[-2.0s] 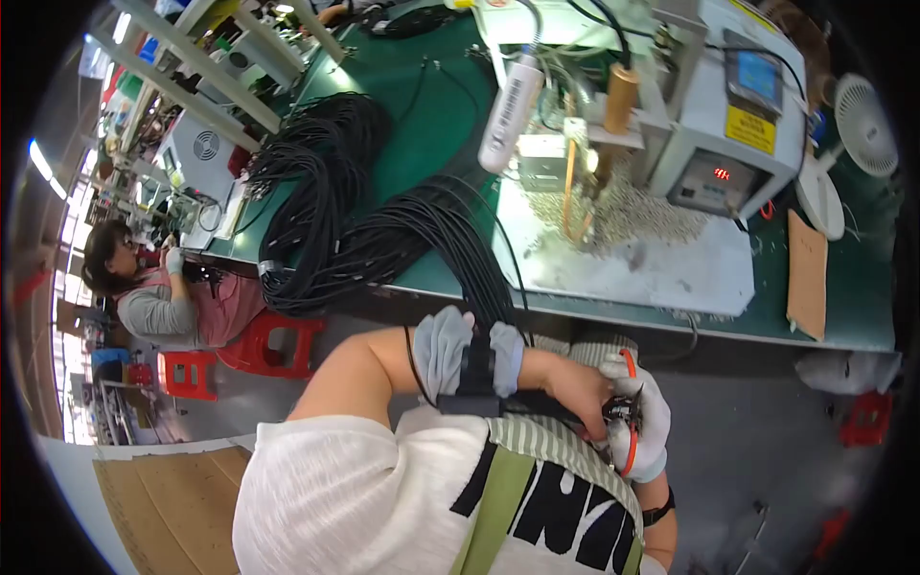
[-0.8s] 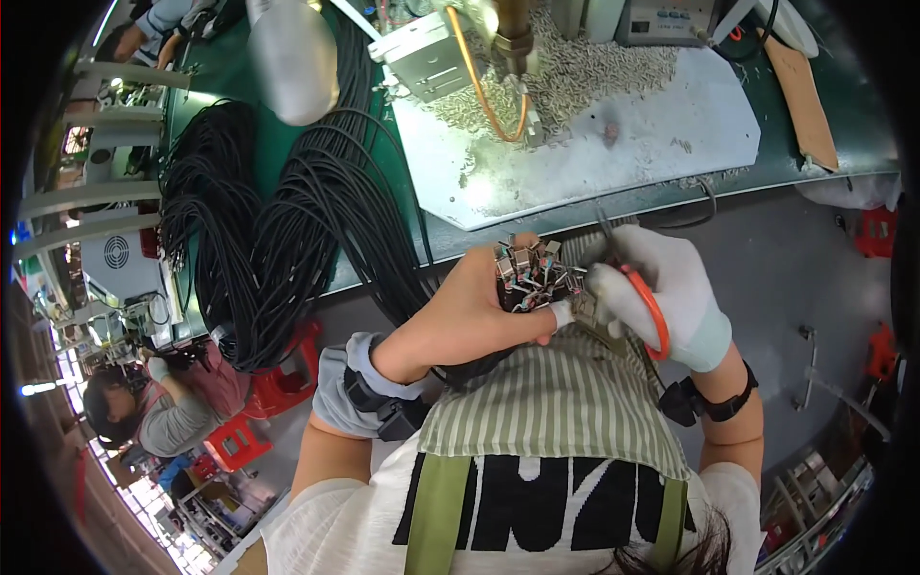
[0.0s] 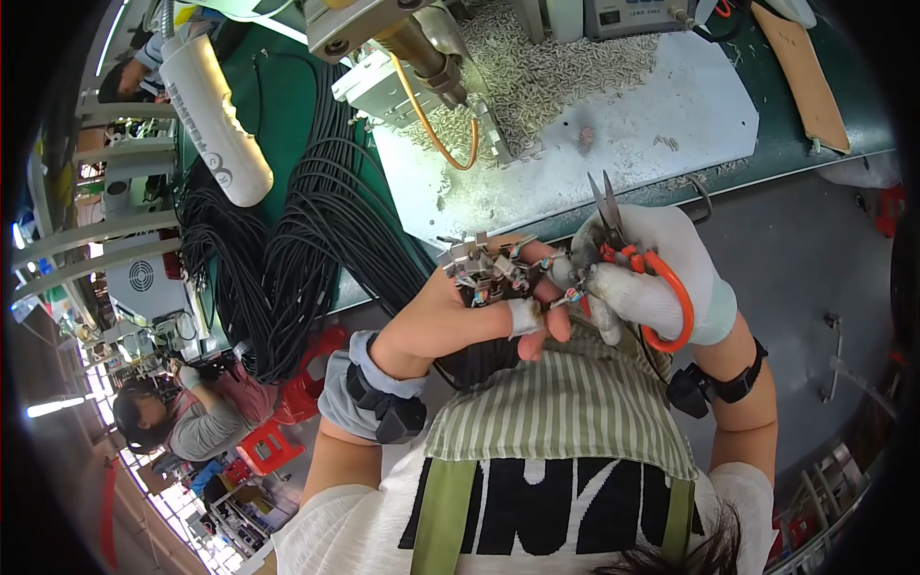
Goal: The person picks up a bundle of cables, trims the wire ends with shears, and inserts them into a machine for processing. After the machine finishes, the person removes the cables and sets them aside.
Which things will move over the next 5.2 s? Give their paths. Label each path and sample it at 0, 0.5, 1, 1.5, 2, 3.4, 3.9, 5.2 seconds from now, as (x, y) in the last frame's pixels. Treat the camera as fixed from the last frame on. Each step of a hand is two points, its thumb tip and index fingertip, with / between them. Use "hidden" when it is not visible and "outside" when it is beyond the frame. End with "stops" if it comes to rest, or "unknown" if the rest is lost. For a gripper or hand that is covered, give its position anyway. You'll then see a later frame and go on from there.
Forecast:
bundle of black cables with metal connectors: (367, 244) (352, 254) (345, 254) (354, 257) (356, 254) (444, 254) (444, 253) (358, 253)
orange-handled shears: (635, 262) (566, 278) (570, 327) (583, 345) (583, 326) (534, 123) (533, 119) (640, 291)
left hand: (540, 315)/(556, 276) (529, 306)/(524, 277) (527, 290)/(503, 262) (536, 310)/(519, 260) (532, 285)/(525, 266) (468, 151)/(465, 143) (470, 157)/(466, 138) (535, 324)/(542, 296)
right hand: (596, 274)/(584, 268) (555, 268)/(547, 245) (568, 322)/(570, 287) (555, 336)/(574, 333) (551, 323)/(573, 323) (500, 125)/(521, 142) (496, 127)/(518, 142) (610, 293)/(627, 281)

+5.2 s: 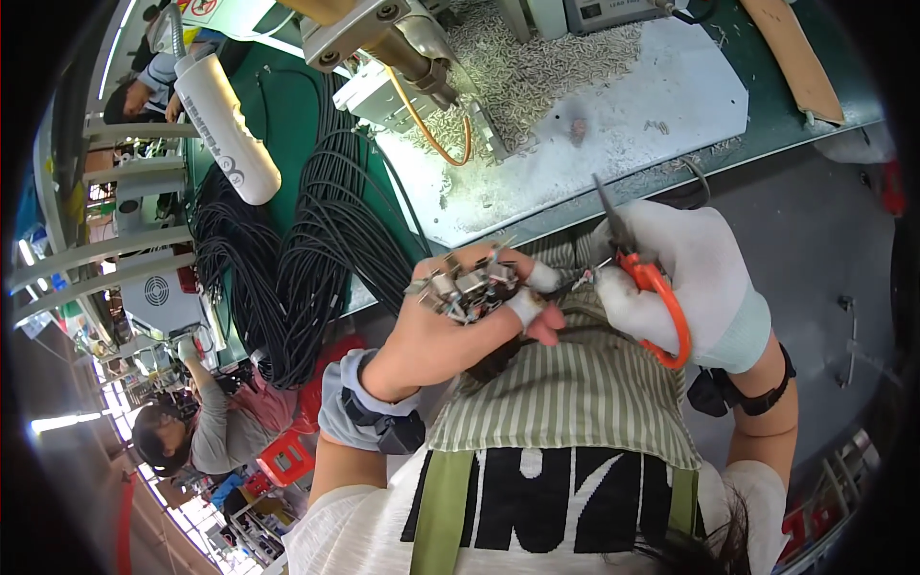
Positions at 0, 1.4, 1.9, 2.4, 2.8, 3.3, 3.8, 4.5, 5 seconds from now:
bundle of black cables with metal connectors: (365, 247) (362, 245) (368, 248) (453, 260) (460, 250) (460, 252) (464, 257) (343, 245) (346, 251)
orange-handled shears: (640, 269) (593, 315) (587, 298) (557, 151) (527, 119) (523, 120) (525, 120) (609, 261) (589, 264)
left hand: (539, 308)/(545, 281) (539, 301)/(548, 265) (530, 264)/(529, 243) (452, 150)/(459, 148) (466, 147)/(455, 139) (475, 150)/(467, 146) (475, 149)/(469, 138) (470, 264)/(474, 226) (513, 304)/(515, 260)
right hand: (609, 272)/(626, 260) (567, 306)/(577, 293) (562, 286)/(581, 290) (525, 136)/(545, 158) (495, 115)/(522, 131) (491, 121)/(519, 140) (490, 120)/(518, 140) (581, 232)/(578, 195) (552, 258)/(567, 250)

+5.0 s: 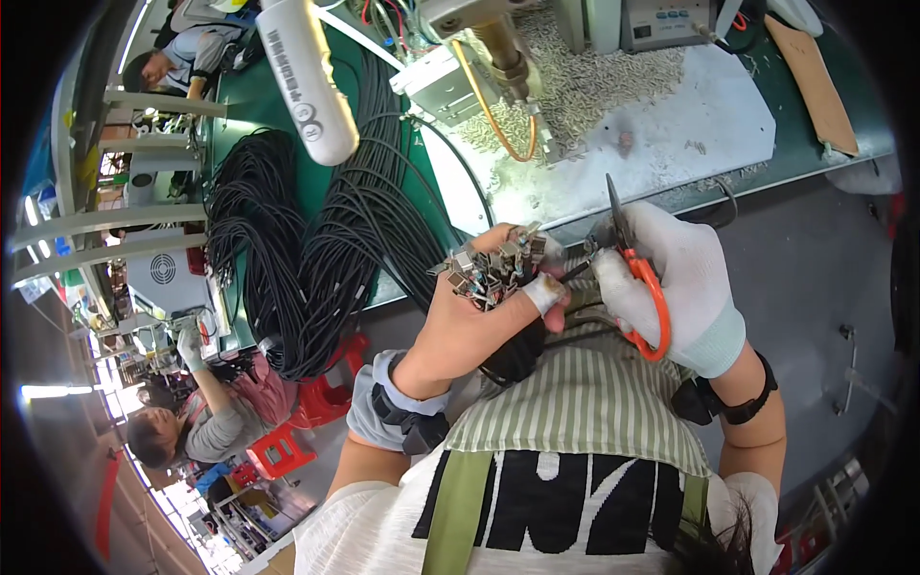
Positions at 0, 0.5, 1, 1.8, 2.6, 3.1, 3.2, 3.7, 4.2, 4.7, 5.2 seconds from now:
bundle of black cables with metal connectors: (391, 237) (428, 230) (414, 231) (402, 242) (388, 234) (393, 237) (393, 237) (394, 244) (469, 276) (486, 248) (490, 257)
orange-handled shears: (635, 269) (681, 282) (614, 307) (605, 314) (592, 306) (606, 313) (605, 314) (599, 305) (611, 157) (579, 122) (577, 125)
left hand: (558, 304)/(561, 261) (602, 272)/(601, 247) (580, 261)/(557, 259) (567, 271)/(551, 259) (543, 260)/(529, 228) (559, 282)/(555, 250) (561, 287)/(559, 256) (558, 270)/(546, 255) (502, 148)/(485, 166) (516, 146)/(509, 150) (523, 152)/(516, 137)
right hand: (602, 260)/(613, 254) (656, 265)/(642, 284) (615, 276)/(617, 242) (593, 283)/(599, 277) (582, 271)/(594, 266) (572, 303)/(584, 297) (572, 303)/(584, 296) (580, 289)/(594, 287) (589, 141)/(604, 168) (546, 120)/(570, 143) (546, 130)/(559, 145)

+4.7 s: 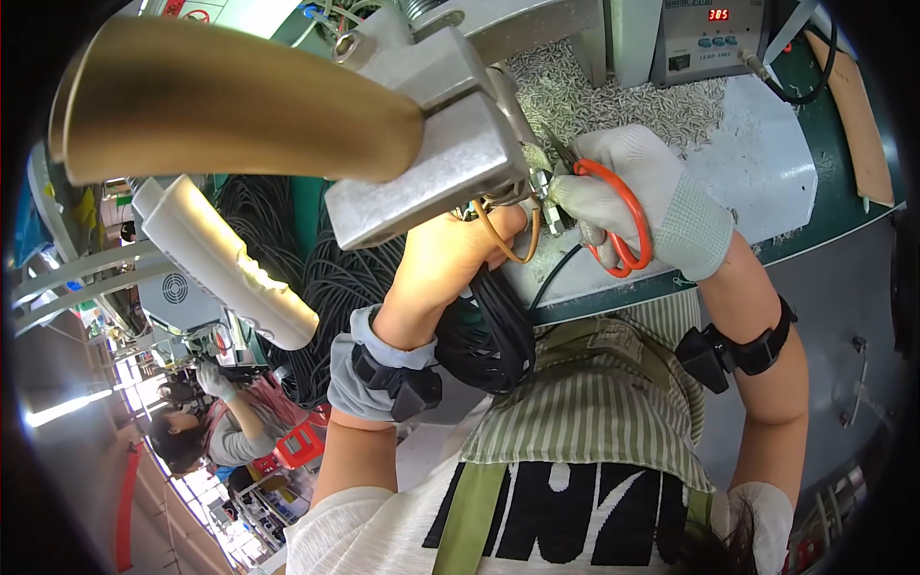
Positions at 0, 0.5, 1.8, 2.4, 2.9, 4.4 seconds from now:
bundle of black cables with metal connectors: (486, 333) (490, 340) (338, 315) (341, 349) (361, 368) (418, 347)
orange-handled shears: (595, 190) (593, 193) (568, 409) (496, 401) (598, 401) (686, 412)
left hand: (521, 213)/(513, 216) (529, 221)/(522, 197) (384, 324)/(398, 329) (365, 423)/(376, 396) (504, 407)/(483, 378) (597, 381)/(616, 356)
right hand: (557, 190)/(583, 213) (556, 203)/(571, 213) (575, 394)/(572, 364) (477, 403)/(480, 386) (566, 385)/(563, 382) (664, 402)/(654, 407)

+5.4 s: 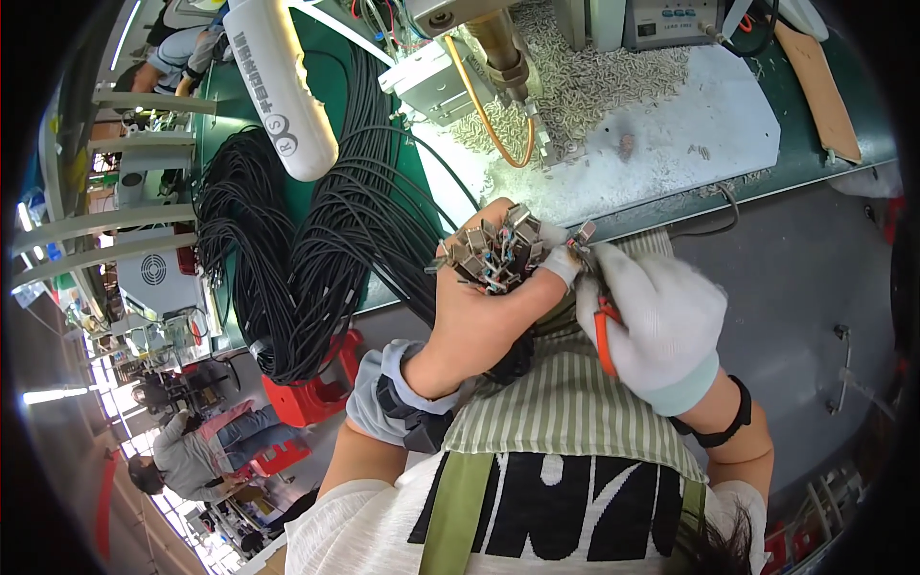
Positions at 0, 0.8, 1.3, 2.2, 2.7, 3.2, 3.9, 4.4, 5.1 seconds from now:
bundle of black cables with metal connectors: (388, 241) (391, 244) (480, 289) (491, 264) (492, 267) (459, 286) (388, 237) stops
orange-handled shears: (602, 313) (603, 312) (608, 162) (576, 123) (579, 123) (697, 242) (619, 282) (591, 306) (602, 323)
left hand: (564, 265)/(550, 244) (566, 272)/(554, 252) (499, 154)/(499, 155) (518, 153)/(511, 132) (520, 148)/(513, 131) (474, 203)/(475, 191) (549, 289)/(547, 252) (544, 271)/(539, 254) (551, 283)/(547, 256)
right hand: (603, 285)/(610, 257) (598, 290)/(603, 281) (579, 146)/(600, 174) (545, 129)/(563, 142) (543, 128)/(564, 147) (681, 236)/(689, 239) (589, 261)/(585, 291) (585, 277)/(594, 238) (577, 309)/(580, 285)

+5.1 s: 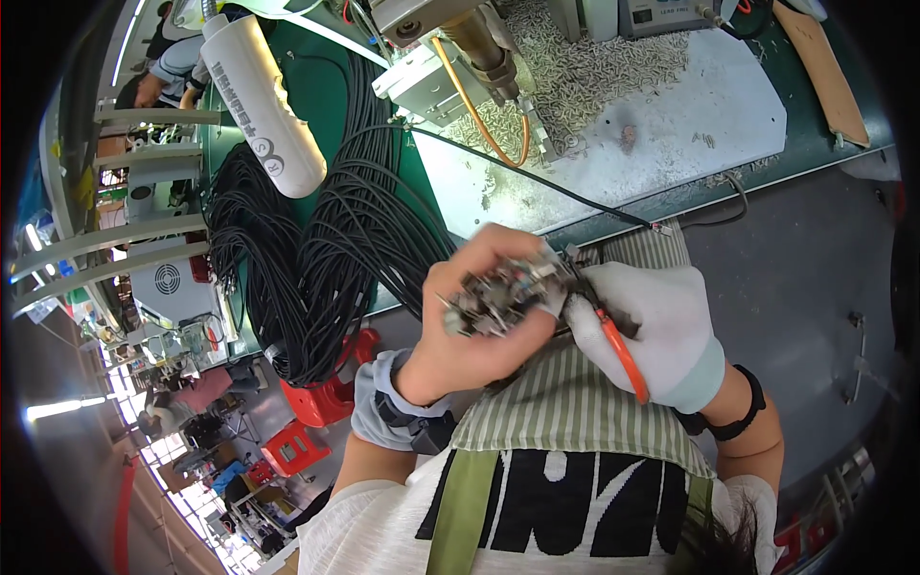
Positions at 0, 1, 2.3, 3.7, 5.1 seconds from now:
bundle of black cables with metal connectors: (388, 241) (485, 282) (493, 271) (391, 229) (381, 245)
orange-handled shears: (605, 322) (585, 128) (577, 122) (657, 264) (585, 323)
left hand: (552, 283)/(546, 257) (500, 141)/(490, 152) (503, 134)/(505, 150) (541, 281)/(531, 233) (531, 281)/(533, 255)
right hand: (580, 308)/(581, 284) (554, 115)/(579, 145) (554, 116)/(568, 136) (622, 239)/(626, 260) (561, 305)/(575, 295)

